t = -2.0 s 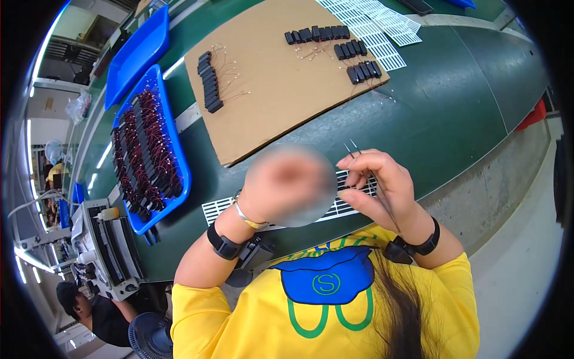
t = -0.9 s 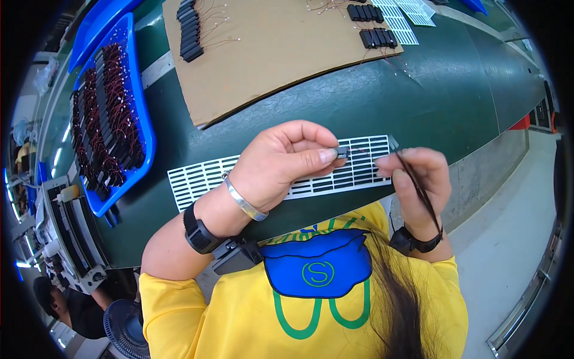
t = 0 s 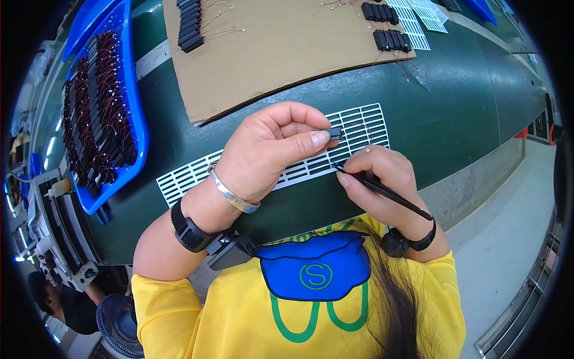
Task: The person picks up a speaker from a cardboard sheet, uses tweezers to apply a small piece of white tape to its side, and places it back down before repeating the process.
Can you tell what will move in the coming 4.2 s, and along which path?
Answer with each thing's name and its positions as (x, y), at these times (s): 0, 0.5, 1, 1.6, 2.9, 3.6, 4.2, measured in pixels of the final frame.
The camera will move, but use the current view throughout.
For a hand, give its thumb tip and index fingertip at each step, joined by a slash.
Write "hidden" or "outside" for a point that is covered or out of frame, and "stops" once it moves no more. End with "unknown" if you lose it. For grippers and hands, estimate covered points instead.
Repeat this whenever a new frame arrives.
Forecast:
black tweezers: (384, 191) (383, 189) (365, 215) (408, 177) (405, 168) (404, 168) hidden
right hand: (345, 176)/(356, 172) (344, 174)/(355, 172) (348, 197)/(354, 199) (375, 170)/(384, 163) (371, 159)/(378, 154) (368, 158)/(376, 154) unknown

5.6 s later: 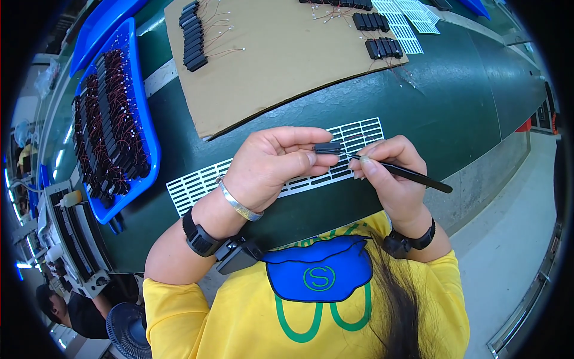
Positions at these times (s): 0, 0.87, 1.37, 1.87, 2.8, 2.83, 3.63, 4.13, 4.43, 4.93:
black tweezers: hidden (401, 171) (401, 174) (402, 178) (383, 183) (383, 183) (371, 203) (380, 199) (401, 186) (400, 181)
small black wired speaker: hidden hidden (328, 150) (328, 156) (336, 166) (336, 167) (328, 179) (334, 180) (333, 174) (302, 148)

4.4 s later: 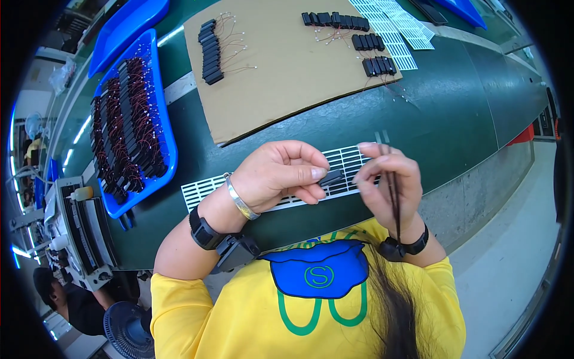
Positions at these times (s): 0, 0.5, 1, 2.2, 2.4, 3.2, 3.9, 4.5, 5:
black tweezers: (392, 188) (393, 185) (391, 189) (386, 190) (386, 190) (388, 191) (394, 199) (383, 207) (380, 208)
small black wired speaker: (331, 178) (304, 154) (214, 89) (216, 84) stops
small black wired speaker: hidden hidden hidden hidden hidden (306, 79) (315, 153) (325, 163) (326, 164)
row of black wired speakers: (329, 20) (329, 20) (329, 20) (338, 36) (334, 48) (326, 52) stops
left hand: (318, 168)/(325, 166) (291, 147)/(300, 139) (207, 93)/(210, 80) (351, 47)/(342, 32) (350, 63)/(331, 47) (301, 88)/(304, 75) (310, 156)/(311, 145) (326, 168)/(325, 154) (328, 172)/(328, 156)
right hand: (361, 184)/(374, 166) (371, 177)/(375, 159) (370, 181)/(371, 165) (362, 178)/(363, 166) (361, 179)/(363, 167) (365, 179)/(365, 168) (370, 184)/(370, 173) (351, 200)/(357, 194) (350, 200)/(356, 197)

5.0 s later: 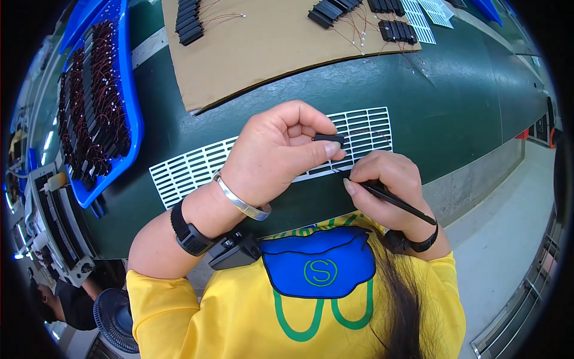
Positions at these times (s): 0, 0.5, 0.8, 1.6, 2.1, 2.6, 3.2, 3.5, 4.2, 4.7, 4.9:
black tweezers: (389, 197) (390, 197) (373, 224) (411, 166) stops
left hand: (331, 149)/(332, 130) (331, 149)/(331, 132) (329, 148)/(330, 129) (324, 150)/(336, 124) (317, 149)/(336, 125) (315, 149)/(336, 127) (316, 148)/(336, 125) (318, 148)/(333, 129) (311, 142)/(331, 126) stops
right hand: (353, 184)/(362, 181) (353, 186)/(362, 184) (355, 215)/(361, 217) (381, 158)/(390, 152) (375, 159)/(384, 153) stops

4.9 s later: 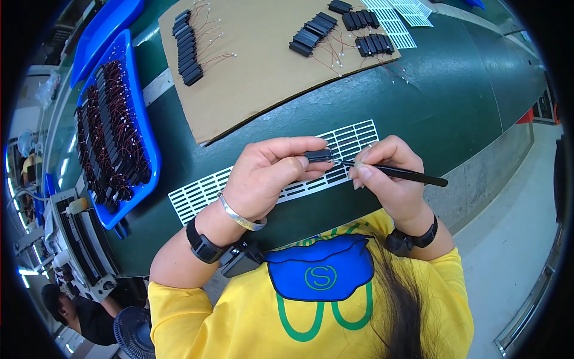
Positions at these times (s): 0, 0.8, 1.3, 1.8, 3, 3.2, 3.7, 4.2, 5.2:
black tweezers: (396, 172) (396, 172) (393, 177) (371, 204) (371, 192) (378, 185) (406, 182) (366, 199) (371, 190)
small black wired speaker: (317, 156) (318, 157) (317, 160) (316, 157) (333, 177) (335, 174) (291, 144) (197, 82) (196, 85)
left hand: (304, 160)/(322, 142) (303, 160)/(322, 145) (301, 151)/(318, 146) (299, 149)/(317, 144) (321, 169)/(328, 165) (319, 167)/(329, 162) (274, 146)/(284, 139) (193, 91)/(192, 81) (299, 61)/(305, 52)
right hand: (362, 168)/(370, 164) (361, 167)/(369, 162) (358, 173)/(367, 167) (351, 183)/(353, 179) (342, 184)/(352, 175) (347, 181)/(359, 170) (368, 183)/(381, 168) (349, 182)/(347, 178) (355, 175)/(356, 172)

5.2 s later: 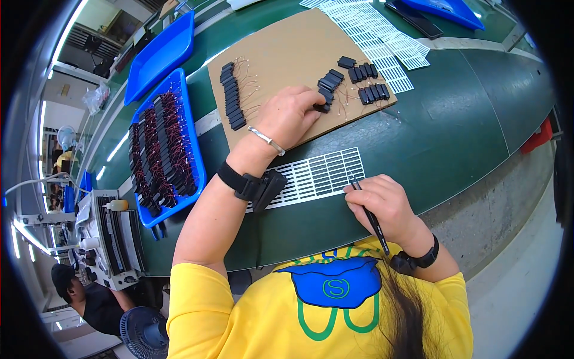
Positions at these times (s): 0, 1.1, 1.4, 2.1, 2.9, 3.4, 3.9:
black tweezers: (370, 214) (372, 212) (350, 209) (372, 206) (367, 211) stops
white grid sheet of tape strips: (294, 180) (285, 199) stops
small black wired speaker: (320, 108) (308, 172) (321, 193) (298, 162) (313, 165) (321, 171) hidden
left hand: (316, 111)/(320, 104) (303, 171)/(312, 167) (312, 188)/(323, 183) (293, 163)/(298, 156) (305, 165)/(310, 158) (317, 173)/(321, 164) unknown
right hand: (358, 202)/(356, 198) (356, 202)/(356, 196) (337, 202)/(335, 195) (351, 209)/(357, 187) (343, 206)/(344, 199) (342, 210)/(345, 206) (342, 209)/(345, 205)

